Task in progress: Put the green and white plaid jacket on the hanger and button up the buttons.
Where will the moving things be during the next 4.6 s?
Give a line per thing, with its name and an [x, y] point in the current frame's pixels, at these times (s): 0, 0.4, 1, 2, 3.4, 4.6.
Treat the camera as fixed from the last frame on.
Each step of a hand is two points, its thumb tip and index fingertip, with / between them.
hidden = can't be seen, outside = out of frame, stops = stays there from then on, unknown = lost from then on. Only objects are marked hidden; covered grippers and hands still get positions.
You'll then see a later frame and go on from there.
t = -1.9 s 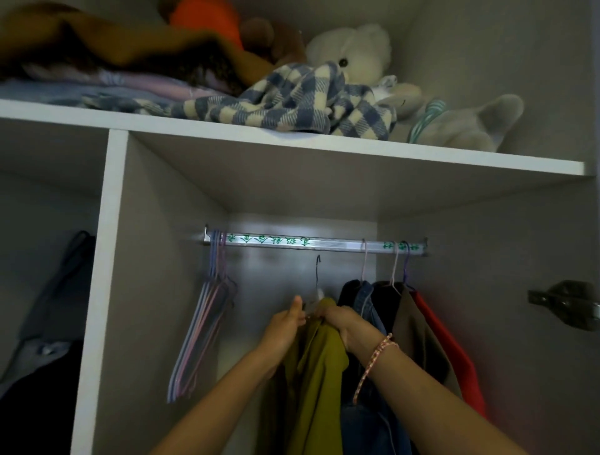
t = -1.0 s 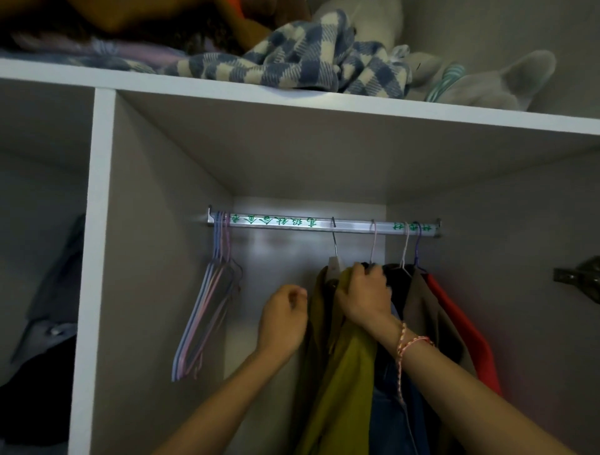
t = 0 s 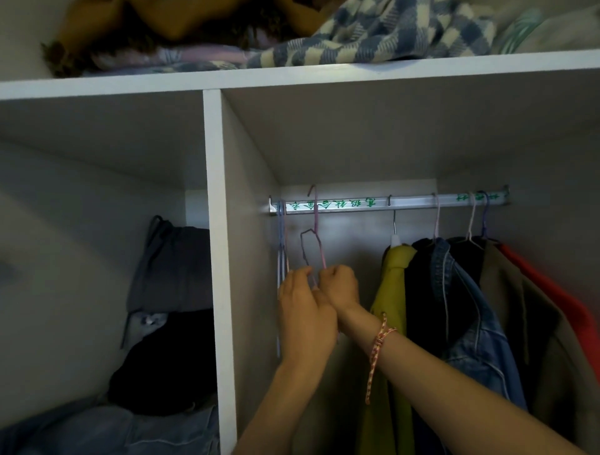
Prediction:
pink wire hanger: [317, 263] [340, 264] outside hidden hidden hidden
left hand: [311, 284]/[309, 260] [351, 289]/[348, 272] outside unknown
right hand: [321, 274]/[318, 284] [348, 290]/[344, 290] outside unknown

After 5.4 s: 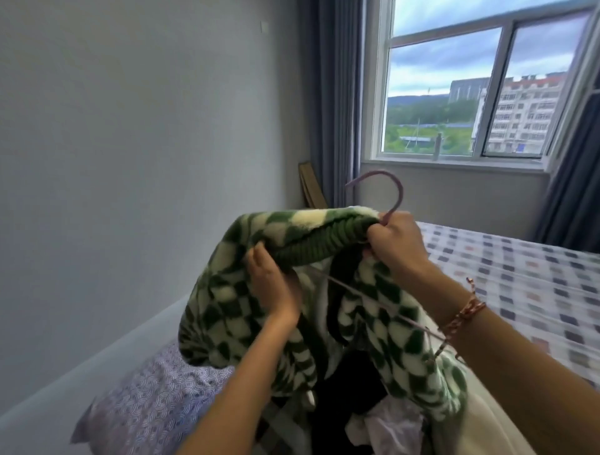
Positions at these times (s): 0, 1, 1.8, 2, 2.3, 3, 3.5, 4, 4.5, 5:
pink wire hanger: [375, 272] [331, 360] [304, 278] [310, 293] [286, 274] [286, 259] [271, 266] [314, 227] [307, 217] [347, 211]
green and white plaid jacket: [314, 300] [287, 402] [272, 389] [273, 392] [266, 371] [257, 362] [271, 343] [322, 318] [316, 293] [337, 290]
left hand: [285, 260]/[261, 245] [257, 267]/[265, 275] [264, 263]/[251, 285] [272, 271]/[253, 291] [244, 255]/[223, 277] [254, 239]/[229, 261] [240, 238]/[216, 256] [288, 205]/[273, 213] [274, 187]/[260, 213] [225, 152]/[253, 198]
right hand: [369, 230]/[364, 238] [305, 308]/[306, 320] [282, 368]/[300, 347] [282, 330]/[313, 324] [359, 355]/[355, 343] [302, 342]/[310, 329] [420, 281]/[415, 277] [394, 190]/[412, 187] [378, 224]/[376, 227] [406, 200]/[424, 218]

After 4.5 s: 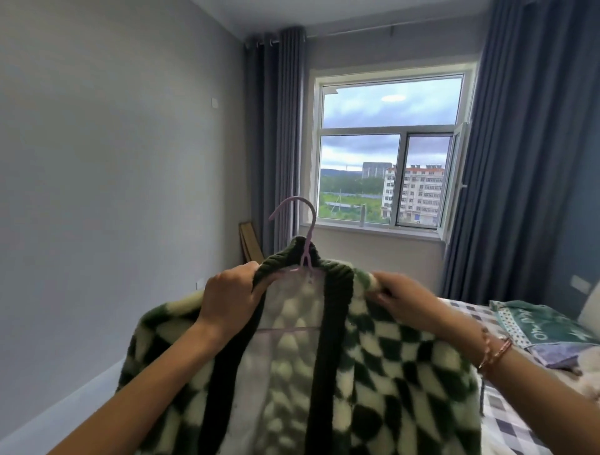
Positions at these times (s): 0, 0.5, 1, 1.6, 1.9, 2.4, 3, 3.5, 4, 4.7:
pink wire hanger: [302, 291] [342, 287] [350, 305] [392, 309] [402, 300] [394, 312] [432, 257] [376, 289] [402, 304] [391, 370]
green and white plaid jacket: [305, 366] [328, 361] [361, 369] [390, 391] [397, 391] [401, 413] [372, 391] [367, 388] [397, 401] [390, 429]
left hand: [281, 266]/[255, 287] [248, 237]/[251, 273] [288, 243]/[287, 266] [305, 310]/[318, 282] [322, 308]/[303, 304] [277, 311]/[284, 298] [357, 317]/[361, 296] [282, 266]/[263, 272] [289, 281]/[281, 296] [342, 344]/[339, 346]
right hand: [361, 296]/[360, 299] [386, 277]/[398, 291] [402, 318]/[409, 326] [439, 299]/[438, 302] [441, 298]/[440, 296] [431, 313]/[426, 303] [423, 298]/[423, 294] [453, 306]/[445, 308] [491, 317]/[507, 345] [433, 365]/[435, 370]

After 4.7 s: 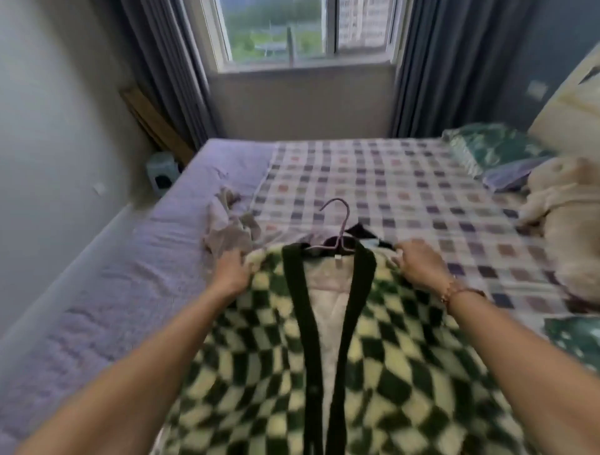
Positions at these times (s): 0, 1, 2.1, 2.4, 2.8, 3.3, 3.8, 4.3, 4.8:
pink wire hanger: [335, 258] [330, 283] stops
green and white plaid jacket: [333, 361] [337, 393] [331, 403] [328, 400] [328, 402] [331, 413] [333, 418] [335, 422] [329, 421]
left hand: [253, 259]/[250, 261] [312, 403]/[308, 389] [314, 389]/[318, 390] [317, 389]/[317, 391] [312, 387]/[311, 390] outside/[309, 451] outside outside outside
right hand: [390, 256]/[392, 260] [331, 389]/[330, 395] [320, 387]/[315, 384] [315, 379]/[313, 381] [327, 389]/[326, 391] outside/[326, 448] outside outside outside

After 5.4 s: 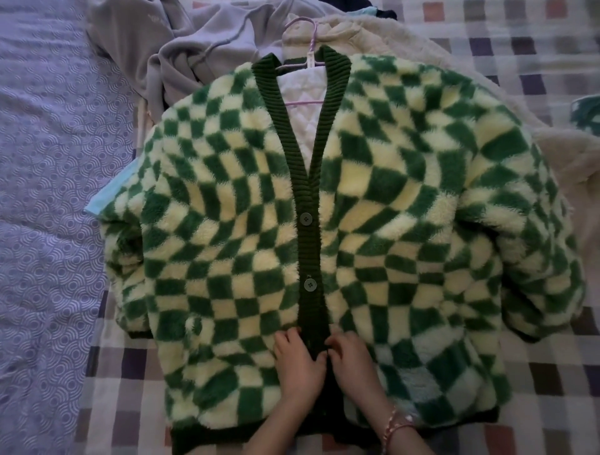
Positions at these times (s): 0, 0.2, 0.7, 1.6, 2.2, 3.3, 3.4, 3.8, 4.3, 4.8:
left hand: [319, 342]/[296, 324] [329, 370]/[298, 344] [307, 363]/[304, 376] [313, 362]/[313, 372] [309, 384]/[312, 382] [321, 426]/[324, 441] [318, 425]/[318, 441] [319, 428]/[326, 445] [320, 432]/[326, 440] [316, 424]/[317, 438]
right hand: [332, 341]/[324, 332] [323, 381]/[321, 360] [315, 349]/[322, 361] [315, 356]/[313, 364] [338, 383]/[330, 388] [330, 427]/[336, 427] [326, 426]/[331, 429] [328, 420]/[332, 425] [330, 421]/[328, 426] [316, 418]/[319, 415]

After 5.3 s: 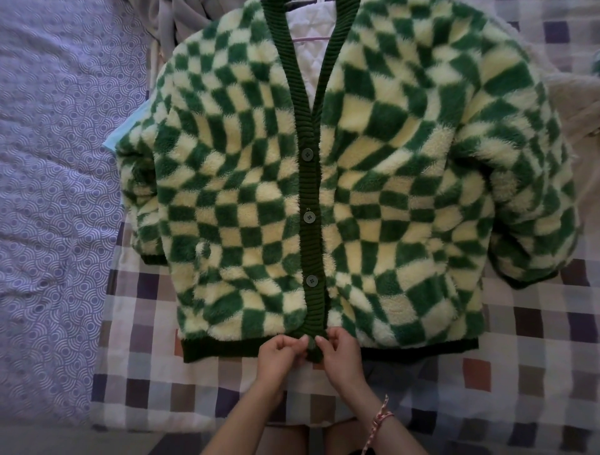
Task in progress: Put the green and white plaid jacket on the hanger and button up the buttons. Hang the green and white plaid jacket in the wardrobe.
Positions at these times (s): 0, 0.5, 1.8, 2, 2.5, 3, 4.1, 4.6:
pink wire hanger: [315, 17] [315, 17] outside outside hidden hidden hidden hidden
green and white plaid jacket: [323, 181] [322, 173] [292, 134] [284, 123] hidden hidden hidden hidden
left hand: [308, 338]/[302, 347] [258, 243]/[263, 248] [175, 21]/outside outside unknown
right hand: [317, 336]/[318, 339] [350, 246]/[348, 253] outside outside unknown

